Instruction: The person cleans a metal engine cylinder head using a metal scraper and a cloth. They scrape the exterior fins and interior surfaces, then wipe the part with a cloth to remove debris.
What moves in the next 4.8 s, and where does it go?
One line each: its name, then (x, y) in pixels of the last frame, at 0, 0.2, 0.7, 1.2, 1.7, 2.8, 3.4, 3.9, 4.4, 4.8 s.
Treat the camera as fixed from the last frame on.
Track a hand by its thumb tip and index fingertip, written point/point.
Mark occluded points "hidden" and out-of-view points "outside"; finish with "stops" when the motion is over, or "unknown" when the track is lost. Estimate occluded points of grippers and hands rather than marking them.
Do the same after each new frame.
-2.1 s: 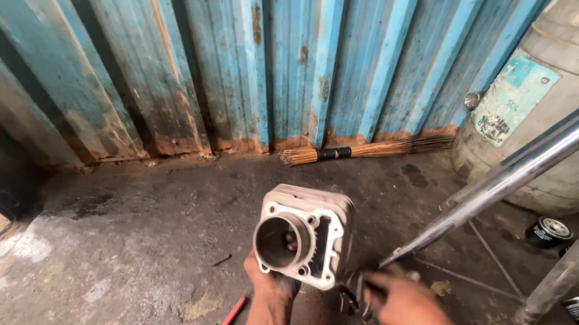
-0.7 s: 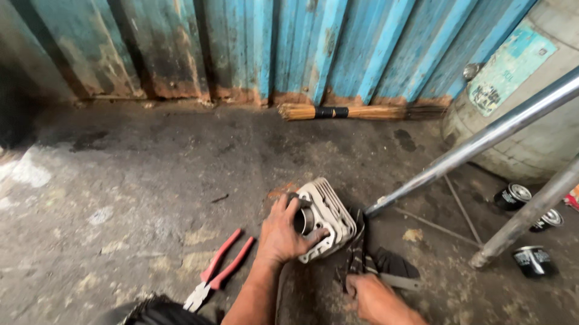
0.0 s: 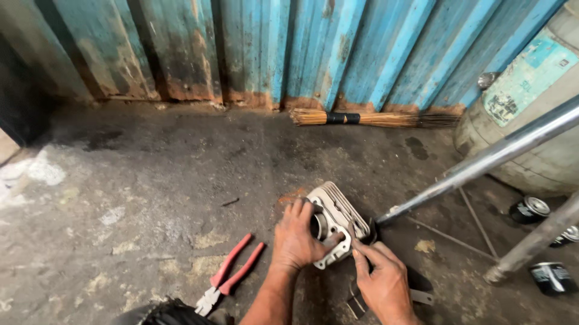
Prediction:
finned metal engine cylinder head: (335, 221) (333, 221) (336, 220) (331, 216) (336, 221) (336, 221) (333, 220) (327, 216) (331, 218) (322, 217)
thin rusty metal scraper: (351, 231) (345, 221) (361, 258) (342, 218) (354, 253) (357, 250) (333, 213) (331, 211) (334, 212) (323, 200)
right hand: (354, 247)/(353, 233) (355, 243)/(352, 226) (370, 263)/(363, 246) (355, 240)/(348, 225) (360, 262)/(351, 237) (369, 261)/(362, 239) (353, 239)/(341, 220) (353, 238)/(337, 215) (337, 232)/(338, 212) (330, 220)/(324, 194)

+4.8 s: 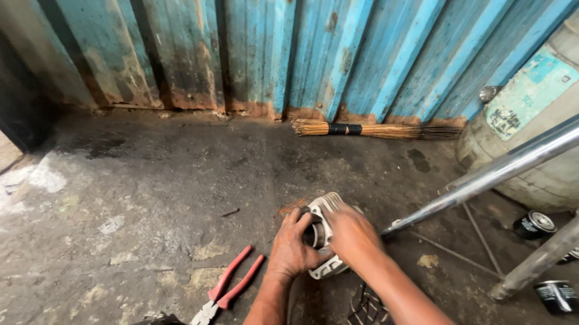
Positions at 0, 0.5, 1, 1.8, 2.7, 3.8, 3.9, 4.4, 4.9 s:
thin rusty metal scraper: (326, 213) (323, 208) (320, 202) (311, 189) (345, 233) (346, 286) (369, 247) (348, 276) (347, 222)
left hand: (337, 249)/(317, 221) (328, 247)/(311, 215) (332, 249)/(315, 217) (332, 249)/(316, 217) (337, 243)/(316, 219) (338, 242)/(312, 215) (337, 239)/(311, 214) (337, 237)/(313, 215) (338, 234)/(312, 212)
right hand: (333, 234)/(327, 208) (320, 214)/(322, 204) (327, 208)/(332, 208) (322, 199)/(327, 199) (352, 257)/(349, 231) (361, 279)/(356, 263) (380, 262)/(373, 245) (368, 278)/(358, 264) (352, 247)/(352, 224)

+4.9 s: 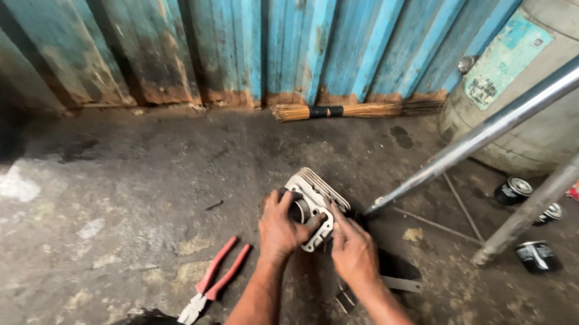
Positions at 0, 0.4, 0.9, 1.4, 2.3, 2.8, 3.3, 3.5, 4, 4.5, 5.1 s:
thin rusty metal scraper: (329, 203) (343, 220) (320, 195) (332, 215) (315, 202) (314, 202) (328, 287) stops
dark striped cloth: (346, 291) (346, 291) (346, 291) (346, 291) (346, 291) (346, 291) (354, 263) (368, 236) (322, 201) (289, 174) (326, 190)
left hand: (322, 216)/(295, 196) (321, 218)/(293, 195) (323, 219)/(296, 197) (320, 219)/(295, 197) (318, 218)/(294, 194) (315, 217)/(295, 194) (315, 219)/(292, 194) (319, 219)/(294, 195) (314, 221)/(297, 195) (316, 221)/(294, 194) (314, 226)/(293, 199)
right hand: (336, 227)/(336, 205) (351, 235)/(343, 220) (338, 214)/(333, 200) (339, 224)/(336, 213) (334, 215)/(321, 201) (338, 218)/(320, 203) (359, 266)/(368, 250) (383, 233)/(386, 226) (321, 216)/(323, 203) (298, 176)/(300, 169) (310, 168)/(310, 166)

